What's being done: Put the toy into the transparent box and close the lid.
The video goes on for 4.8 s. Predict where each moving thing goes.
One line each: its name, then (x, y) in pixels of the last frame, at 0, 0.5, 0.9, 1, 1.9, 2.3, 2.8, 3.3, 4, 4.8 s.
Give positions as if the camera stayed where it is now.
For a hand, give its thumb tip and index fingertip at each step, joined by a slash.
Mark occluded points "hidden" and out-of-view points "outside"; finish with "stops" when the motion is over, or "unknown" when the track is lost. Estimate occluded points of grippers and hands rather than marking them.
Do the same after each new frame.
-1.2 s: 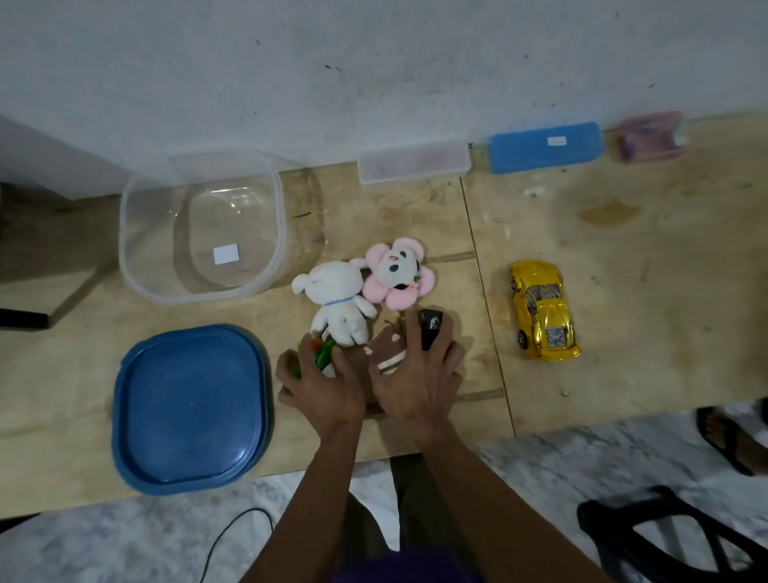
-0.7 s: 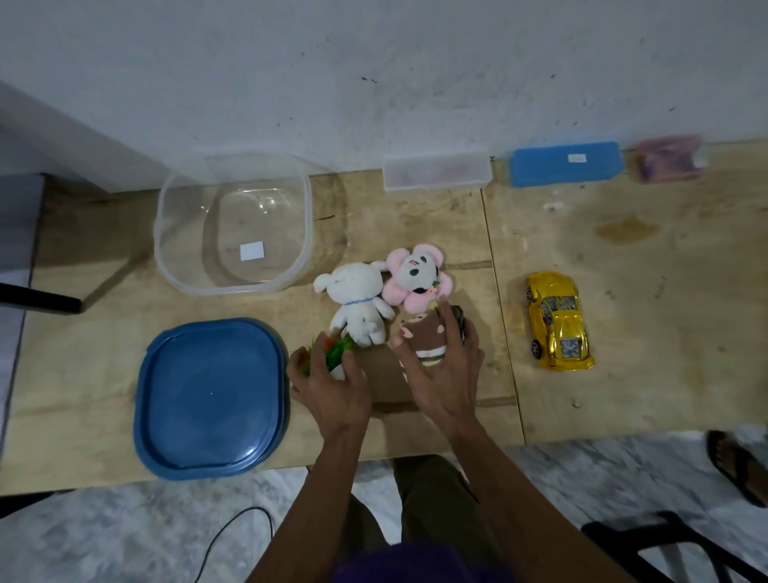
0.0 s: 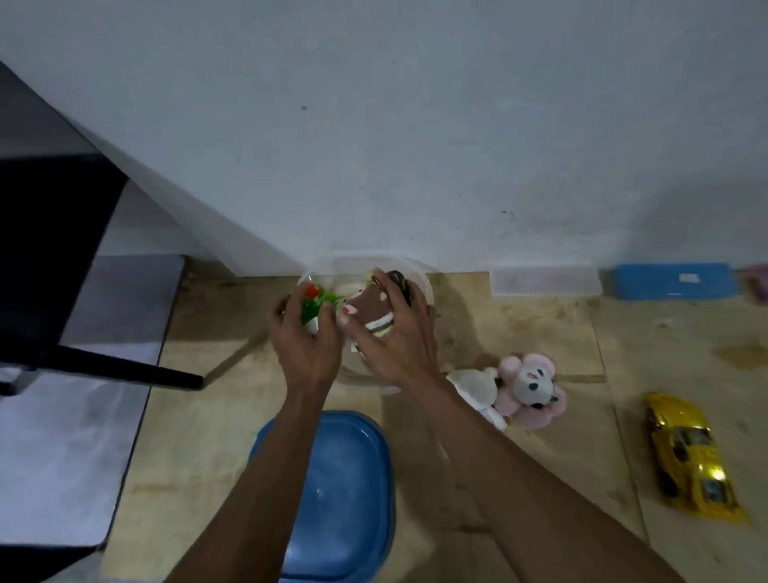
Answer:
small artificial plant in white pot: (317, 310) (331, 299) stops
white plush animal: (478, 394) (478, 394) (478, 394) (478, 394) (478, 380) (332, 322) (342, 319) (350, 328) (324, 353) (324, 353)
pink flower plush: (530, 389) (530, 389) (530, 389) (530, 389) (553, 384) (376, 325) (382, 326) (384, 335) (383, 359) (383, 359)
blue square lid: (326, 495) (326, 495) (326, 495) (326, 495) (326, 495) (326, 495) (326, 495) (326, 495) (314, 500) (338, 456)
left hand: (328, 303)/(314, 287) (339, 295)/(339, 283) (366, 312)/(355, 292) (422, 345)/(408, 322) (507, 373)/(472, 353) (345, 312)/(321, 305) (347, 307)/(340, 284) (346, 330)/(340, 294) (253, 497)/(234, 473) (291, 467)/(250, 422)
right hand: (342, 313)/(377, 267) (376, 282)/(399, 273) (497, 309)/(513, 293) (526, 337)/(552, 321) (557, 364)/(565, 349) (372, 307)/(385, 283) (376, 315)/(391, 284) (385, 327)/(398, 294) (381, 470)/(395, 435) (390, 465)/(429, 433)

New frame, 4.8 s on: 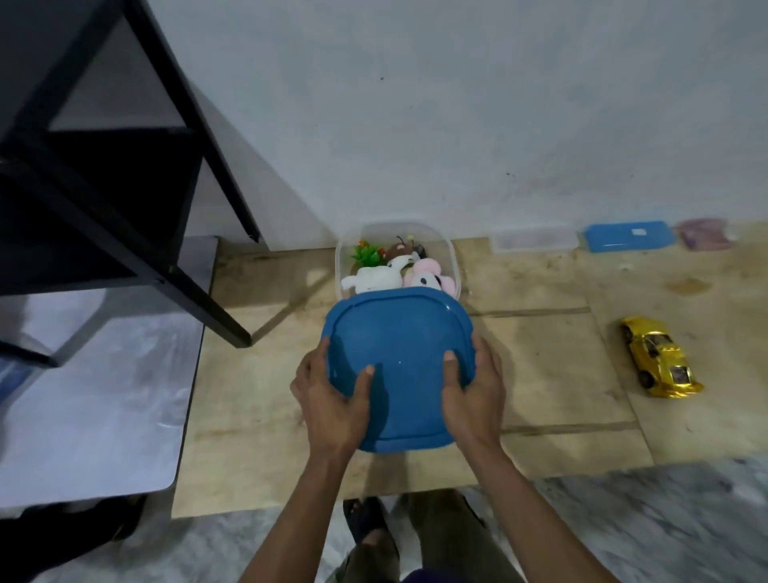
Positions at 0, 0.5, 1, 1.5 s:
blue square lid: (400, 367) (395, 275) stops
left hand: (370, 366)/(328, 340) (372, 265)/(340, 251) (371, 268)/(337, 254) (382, 261)/(339, 239)
right hand: (452, 353)/(477, 331) (441, 257)/(459, 244) (424, 263)/(454, 246) (411, 255)/(444, 231)

